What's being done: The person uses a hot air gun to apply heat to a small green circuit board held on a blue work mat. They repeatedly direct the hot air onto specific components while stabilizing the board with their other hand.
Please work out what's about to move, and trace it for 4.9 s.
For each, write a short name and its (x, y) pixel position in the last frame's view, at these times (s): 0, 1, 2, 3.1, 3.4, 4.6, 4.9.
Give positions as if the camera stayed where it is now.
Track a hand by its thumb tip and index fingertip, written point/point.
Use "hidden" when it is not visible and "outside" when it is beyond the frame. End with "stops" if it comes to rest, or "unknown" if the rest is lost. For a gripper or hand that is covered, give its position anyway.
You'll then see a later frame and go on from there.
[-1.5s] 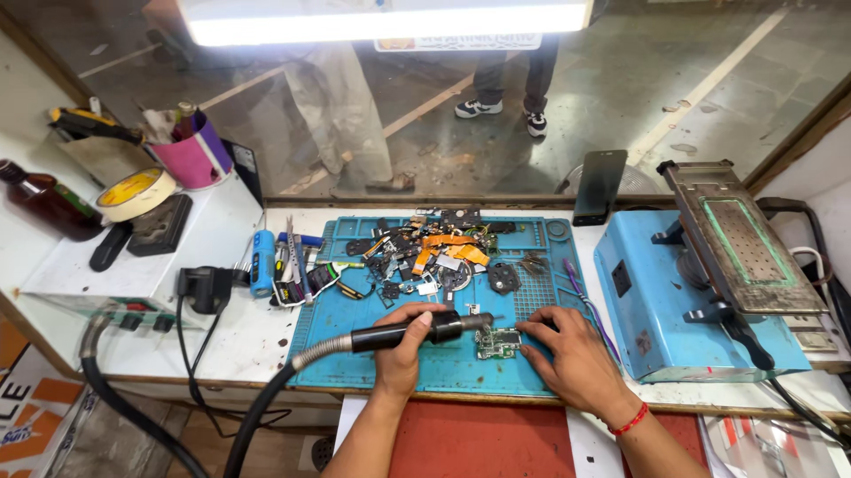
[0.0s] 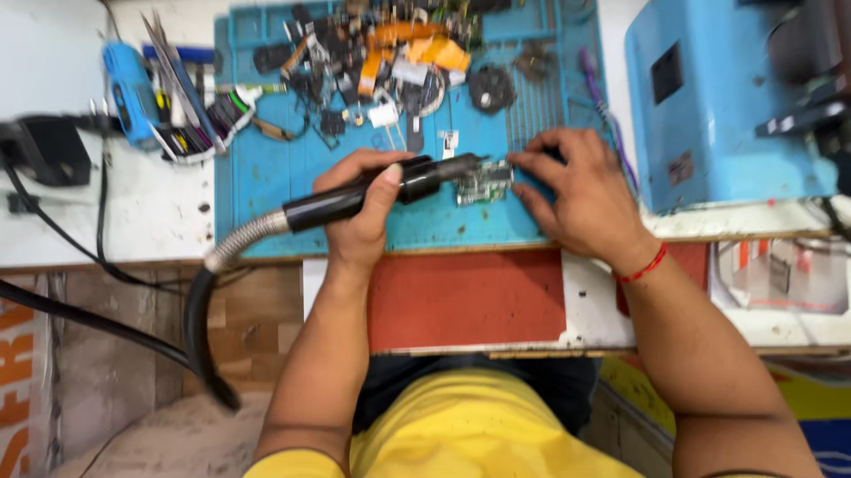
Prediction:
black hot air gun with hose: (370, 194) (381, 200) (378, 200) (382, 200) (386, 204) (385, 203) (382, 196)
left hand: (396, 173)/(407, 164) (419, 183)/(422, 169) (408, 178)/(411, 168) (423, 188)/(425, 172) (421, 186)/(422, 169) (424, 189)/(424, 174) (414, 173)/(411, 161)

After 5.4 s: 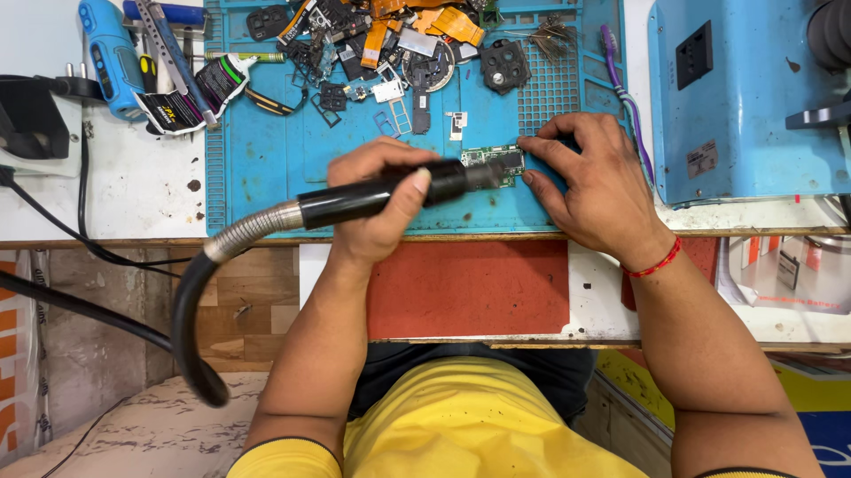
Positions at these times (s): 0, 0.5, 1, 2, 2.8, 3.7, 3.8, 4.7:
black hot air gun with hose: (384, 194) (387, 194) (372, 192) (378, 195) (383, 201) (369, 189) stops
left hand: (428, 181)/(430, 161) (425, 175)/(426, 157) (406, 163)/(408, 154) (424, 182)/(427, 164) (425, 181)/(428, 168) (402, 164)/(409, 153) (409, 171)/(417, 159) (409, 168)/(412, 157)

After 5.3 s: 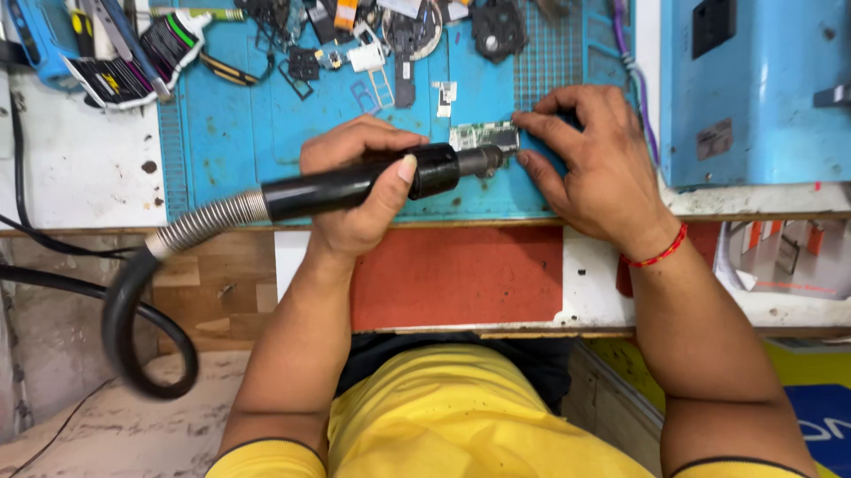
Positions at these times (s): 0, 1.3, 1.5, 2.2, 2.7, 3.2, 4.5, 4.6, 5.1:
left hand: (410, 171)/(410, 147) (410, 162)/(409, 139) (412, 167)/(411, 144) (404, 158)/(401, 136) (406, 152)/(400, 130) (416, 170)/(414, 144) (413, 159)/(410, 136) (406, 149)/(401, 128) (424, 167)/(418, 139)

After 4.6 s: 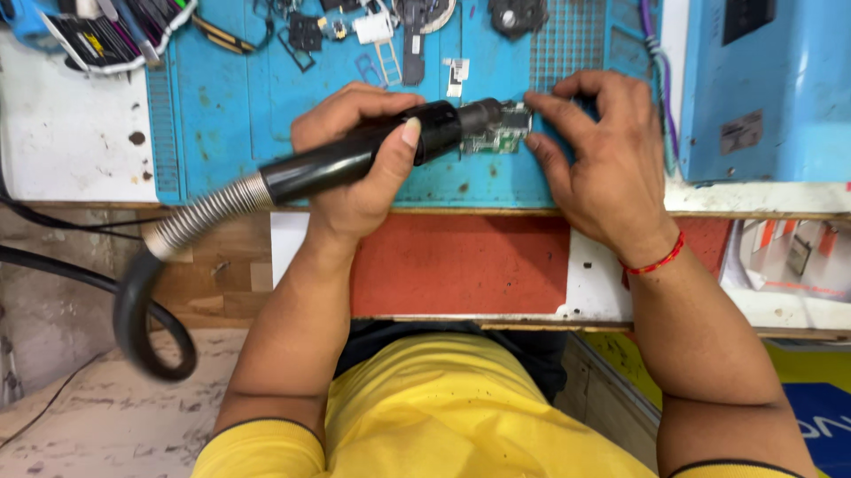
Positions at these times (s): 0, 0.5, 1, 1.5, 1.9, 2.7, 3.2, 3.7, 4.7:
left hand: (417, 130)/(412, 107) (435, 151)/(430, 120) (425, 145)/(419, 118) (430, 147)/(423, 121) (396, 119)/(393, 99) (427, 147)/(424, 122) (416, 133)/(415, 112) (421, 137)/(415, 113) (423, 150)/(421, 125)

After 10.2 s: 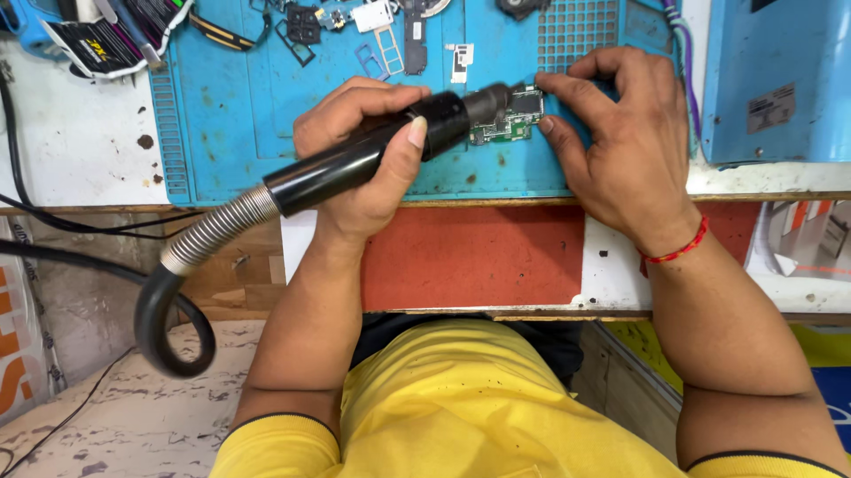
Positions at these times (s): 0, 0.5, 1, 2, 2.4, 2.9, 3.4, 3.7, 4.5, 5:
black hot air gun with hose: (371, 155) (378, 163) (370, 155) (361, 148) (351, 149) (360, 160) (344, 156) (352, 152) (367, 149) (382, 156)
left hand: (422, 133)/(417, 104) (435, 138)/(427, 110) (420, 127)/(413, 102) (411, 111)/(413, 89) (404, 114)/(404, 96) (408, 126)/(411, 101) (392, 118)/(399, 94) (401, 122)/(408, 98) (420, 124)/(422, 103) (441, 140)/(439, 112)
right hand: (546, 127)/(545, 92) (551, 126)/(548, 88) (554, 120)/(549, 85) outside outside (427, 403)/(431, 383) (554, 101)/(563, 63) (569, 96)/(557, 66) (563, 120)/(550, 71) (557, 112)/(554, 63)

